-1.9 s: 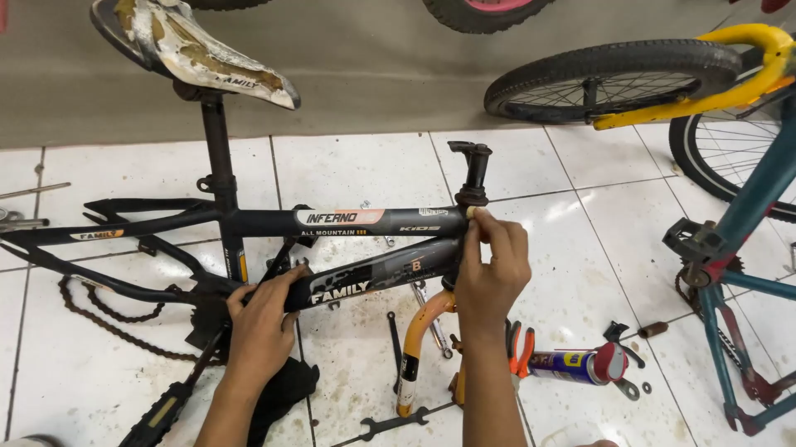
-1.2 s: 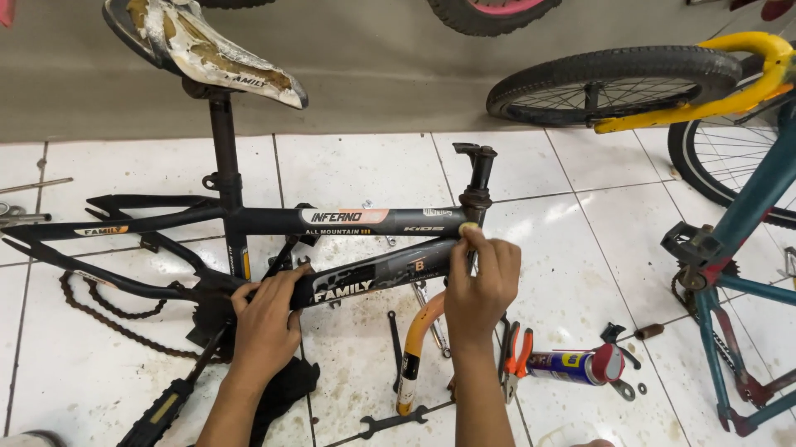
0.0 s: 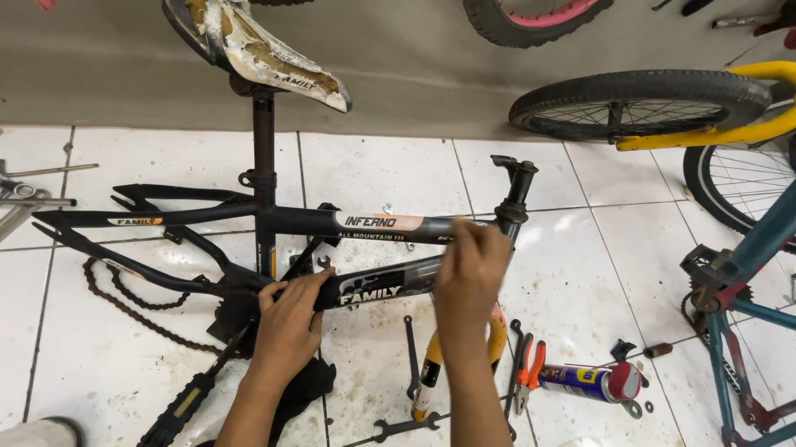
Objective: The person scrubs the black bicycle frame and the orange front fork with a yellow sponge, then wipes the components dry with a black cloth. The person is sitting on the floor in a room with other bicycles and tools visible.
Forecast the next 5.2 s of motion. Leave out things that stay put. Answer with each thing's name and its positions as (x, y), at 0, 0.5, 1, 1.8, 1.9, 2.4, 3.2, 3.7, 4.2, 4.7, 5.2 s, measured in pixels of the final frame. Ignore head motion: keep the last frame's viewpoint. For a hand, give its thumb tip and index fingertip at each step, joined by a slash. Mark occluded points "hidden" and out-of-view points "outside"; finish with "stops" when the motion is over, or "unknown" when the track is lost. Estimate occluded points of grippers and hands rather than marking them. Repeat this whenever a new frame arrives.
small yellow sponge: (460, 225) (396, 224) (355, 211) (307, 211) (301, 211) (283, 206) (284, 217) (390, 224) (308, 210) (266, 227) (261, 234)
left hand: (314, 319)/(330, 271) (311, 317)/(314, 263) (292, 274)/(274, 248) (290, 289)/(256, 240) (292, 288)/(257, 241) (299, 292)/(259, 239) (300, 292)/(260, 239) (299, 291)/(260, 240) (301, 295)/(262, 239) (299, 296)/(245, 240) (297, 298)/(244, 244)
right hand: (457, 236)/(453, 221) (399, 243)/(387, 221) (352, 229)/(339, 214) (283, 228)/(268, 214) (306, 225)/(295, 218) (278, 222)/(270, 213) (279, 230)/(270, 221) (390, 235)/(380, 229) (309, 220)/(300, 220) (267, 236)/(258, 236) (270, 241)/(258, 240)

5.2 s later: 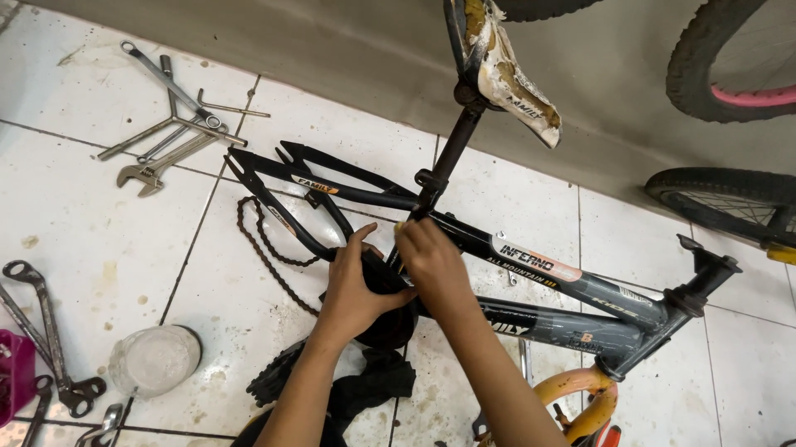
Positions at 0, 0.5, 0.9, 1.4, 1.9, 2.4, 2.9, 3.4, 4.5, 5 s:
small yellow sponge: (400, 228) (385, 253) (388, 254) (428, 273) (467, 293) (461, 294) (428, 301) (495, 309) (551, 318) (541, 329)
left hand: (412, 299)/(373, 230) (404, 302)/(363, 221) (402, 298)/(355, 216) (406, 299)/(359, 214) (408, 297)/(360, 216) (407, 298)/(360, 217) (405, 298)/(360, 216) (404, 293)/(358, 216) (402, 288)/(362, 216) (402, 285)/(367, 216)
right hand: (406, 238)/(397, 234) (395, 257)/(391, 259) (401, 263)/(393, 263) (402, 261)/(399, 260) (468, 305)/(468, 287) (458, 303)/(457, 292) (425, 318)/(424, 299) (485, 320)/(490, 309) (542, 326)/(549, 321) (531, 341)/(542, 340)

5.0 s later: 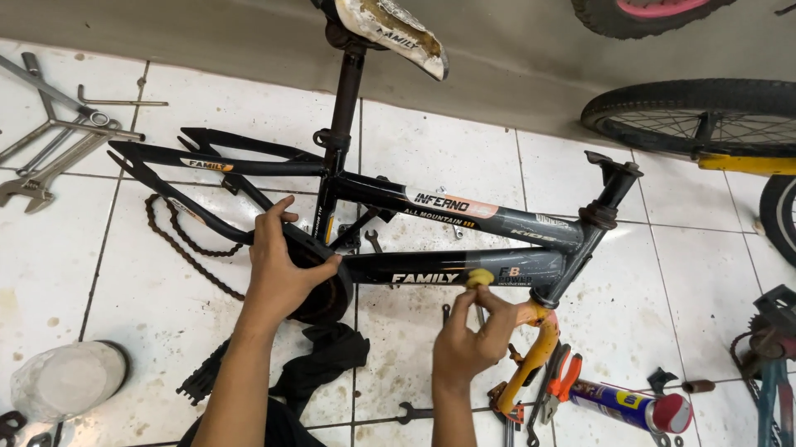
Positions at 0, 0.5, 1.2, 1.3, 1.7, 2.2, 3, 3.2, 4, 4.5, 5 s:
small yellow sponge: (479, 278) (484, 280) (534, 252) (534, 254) (556, 261) (428, 268) (378, 282) (370, 271) (355, 264) (349, 266) (437, 264)
right hand: (472, 292)/(481, 288) (475, 291)/(484, 281) (536, 264)/(538, 252) (536, 264)/(537, 254) (556, 270)/(560, 257) (427, 278)/(434, 264) (377, 290)/(380, 283) (371, 289)/(370, 265) (367, 262)/(359, 269) (361, 268)/(351, 269) (437, 269)/(443, 260)

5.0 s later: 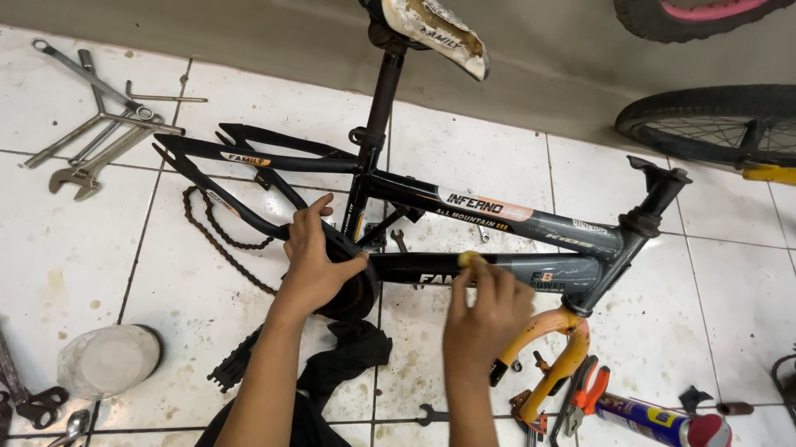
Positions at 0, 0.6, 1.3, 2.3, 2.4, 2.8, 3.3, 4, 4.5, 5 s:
small yellow sponge: (469, 260) (406, 268) (480, 273) (587, 261) (580, 259) (607, 258) (580, 246) (587, 260) (575, 276) hidden
left hand: (363, 259)/(331, 196) (365, 257)/(331, 196) (358, 257)/(330, 197) (355, 254)/(329, 195) (354, 254)/(328, 196) (355, 254)/(329, 196) (354, 254)/(325, 196) (356, 253)/(326, 196) (367, 249)/(351, 192) (424, 283)/(438, 262)
right hand: (468, 264)/(475, 256) (401, 277)/(403, 267) (482, 279)/(479, 273) (589, 274)/(593, 261) (581, 271)/(584, 257) (612, 268)/(617, 254) (575, 253)/(577, 245) (590, 272)/(587, 262) (581, 287)/(576, 280) (612, 329)/(606, 320)

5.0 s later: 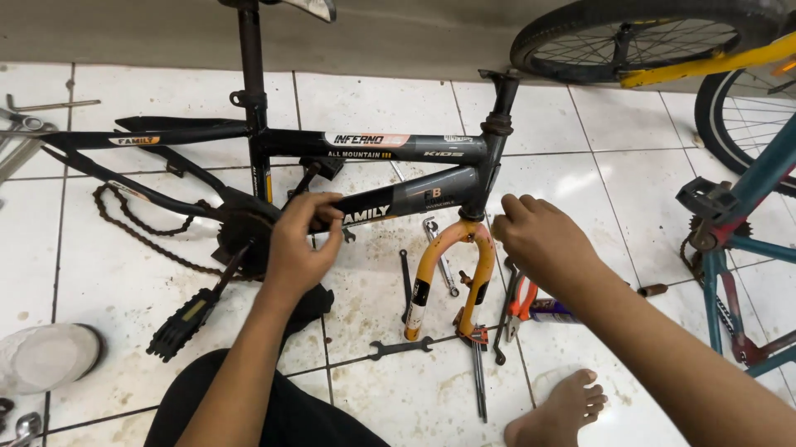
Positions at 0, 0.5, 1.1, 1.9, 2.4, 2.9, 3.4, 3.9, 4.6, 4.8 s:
small yellow sponge: hidden hidden (460, 225) hidden hidden hidden hidden hidden (416, 290) (416, 295)
left hand: (337, 223)/(343, 200) (414, 342)/(407, 297) (427, 329)/(414, 285) (416, 324)/(414, 281) (411, 321)/(416, 285) (410, 321)/(421, 283) (408, 317)/(420, 283) (403, 309)/(418, 289) (396, 296)/(419, 274) (397, 295)/(420, 273)
right hand: (515, 234)/(509, 228) (460, 224)/(453, 215) (467, 239)/(457, 225) (437, 250)/(428, 245) (425, 271)/(415, 267) (425, 276)/(415, 272) (429, 277)/(419, 274) (425, 281)/(416, 282) (427, 302)/(420, 304) (426, 308)/(421, 311)

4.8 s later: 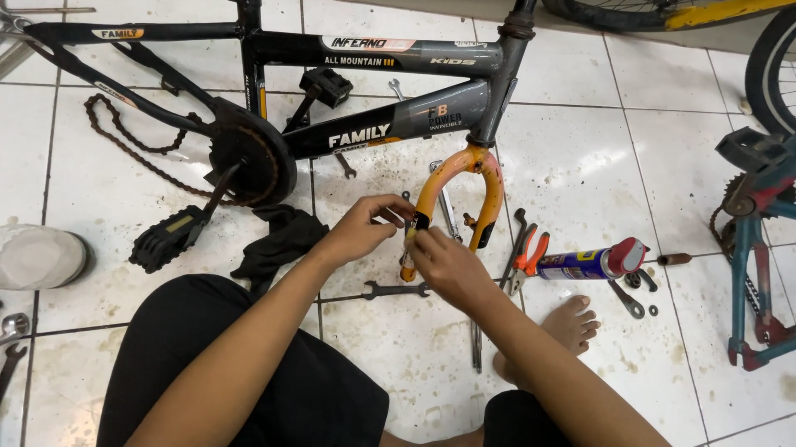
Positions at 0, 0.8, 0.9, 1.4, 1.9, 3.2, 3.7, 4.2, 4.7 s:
small yellow sponge: (410, 233) (414, 224) (408, 241) (409, 241) (413, 231) hidden hidden (462, 155) hidden
left hand: (390, 232)/(416, 212) (401, 222)/(419, 196) (401, 222)/(419, 196) (400, 217)/(418, 197) (395, 206)/(416, 197) (396, 206)/(417, 200) (398, 210)/(417, 201) (396, 210)/(415, 198) (394, 201)/(415, 194)
right hand: (420, 248)/(414, 250) (424, 235)/(416, 236) (419, 246)/(413, 248) (414, 254)/(411, 258) (415, 239)/(417, 246) (408, 243)/(405, 247) (433, 194)/(429, 192) (457, 162)/(454, 162) (442, 166)/(434, 156)

